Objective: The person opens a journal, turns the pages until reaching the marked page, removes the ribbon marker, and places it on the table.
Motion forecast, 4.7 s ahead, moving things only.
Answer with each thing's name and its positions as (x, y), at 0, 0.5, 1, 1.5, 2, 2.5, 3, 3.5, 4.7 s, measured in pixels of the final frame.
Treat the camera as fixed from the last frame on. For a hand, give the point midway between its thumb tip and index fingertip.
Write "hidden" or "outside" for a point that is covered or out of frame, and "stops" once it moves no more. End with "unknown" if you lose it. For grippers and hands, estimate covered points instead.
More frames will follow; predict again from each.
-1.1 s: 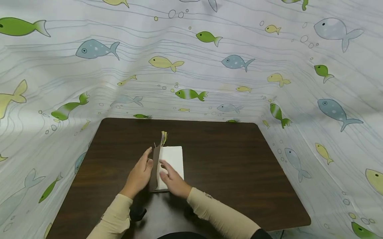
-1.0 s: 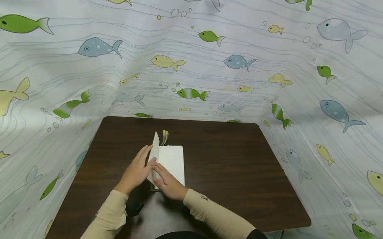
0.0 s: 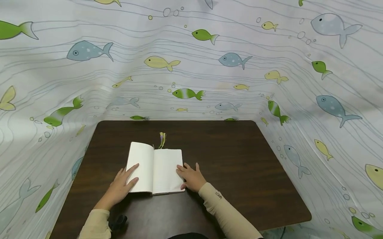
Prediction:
left hand: (134, 173) (134, 173) (130, 168) (127, 169) (124, 168) (127, 173) (128, 174) (129, 173) (125, 165)
right hand: (175, 181) (172, 172) (161, 171) (145, 192) (155, 185) (170, 180) (172, 180) (171, 178) (148, 179)

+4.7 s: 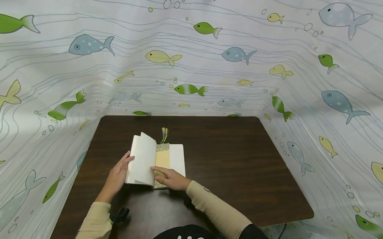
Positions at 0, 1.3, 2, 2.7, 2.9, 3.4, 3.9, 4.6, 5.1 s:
yellow tasseled bookmark: (162, 159) (177, 154) (238, 150) (242, 150) stops
right hand: (148, 174) (176, 155) (240, 152) unknown

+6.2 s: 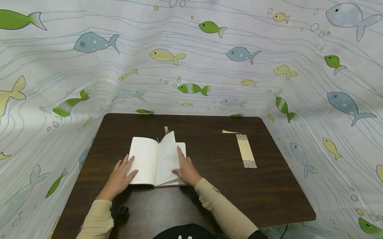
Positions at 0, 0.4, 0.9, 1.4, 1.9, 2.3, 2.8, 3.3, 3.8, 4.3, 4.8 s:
right hand: (171, 159) (154, 166) (151, 181) (169, 175) (175, 172) (175, 167) (161, 164) (147, 183) (160, 177) (173, 174) (174, 172)

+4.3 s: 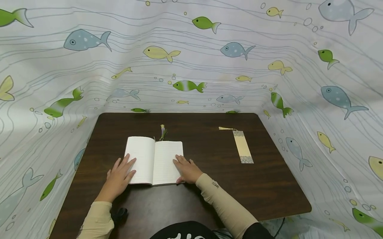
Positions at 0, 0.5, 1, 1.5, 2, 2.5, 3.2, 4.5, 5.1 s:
left hand: (131, 166) (131, 167) (130, 167) (130, 165) (122, 160) (129, 167) (129, 171) (129, 170) (121, 159)
right hand: (170, 173) (171, 170) (171, 163) (156, 163) (146, 184) (155, 181) (171, 172) (160, 161) (143, 183)

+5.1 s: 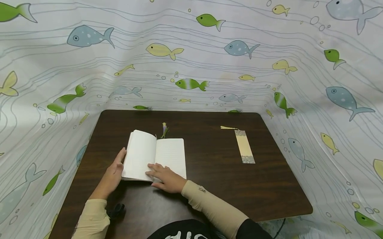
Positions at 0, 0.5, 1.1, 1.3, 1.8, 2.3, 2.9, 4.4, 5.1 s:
left hand: (123, 156) (131, 167) (130, 168) (130, 168) (130, 168) (130, 168) (126, 161) (130, 168) (130, 168)
right hand: (144, 181) (157, 177) (172, 172) (172, 171) (174, 164) (171, 154) (148, 176) (174, 171) (175, 163)

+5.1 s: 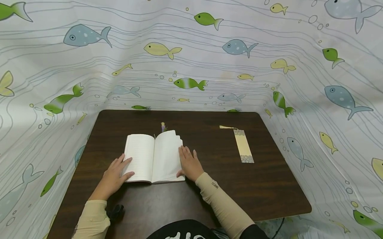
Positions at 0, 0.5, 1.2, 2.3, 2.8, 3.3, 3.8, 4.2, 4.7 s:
blue and green tasseled bookmark: hidden hidden hidden hidden hidden (161, 159) (161, 159) (163, 159) (179, 157)
left hand: (128, 168) (128, 167) (123, 160) (127, 165) (127, 166) (126, 163) (122, 160) (123, 162) (124, 164)
right hand: (174, 163) (164, 159) (144, 184) (170, 168) (171, 156) (154, 161) (143, 179) (151, 176) (172, 163)

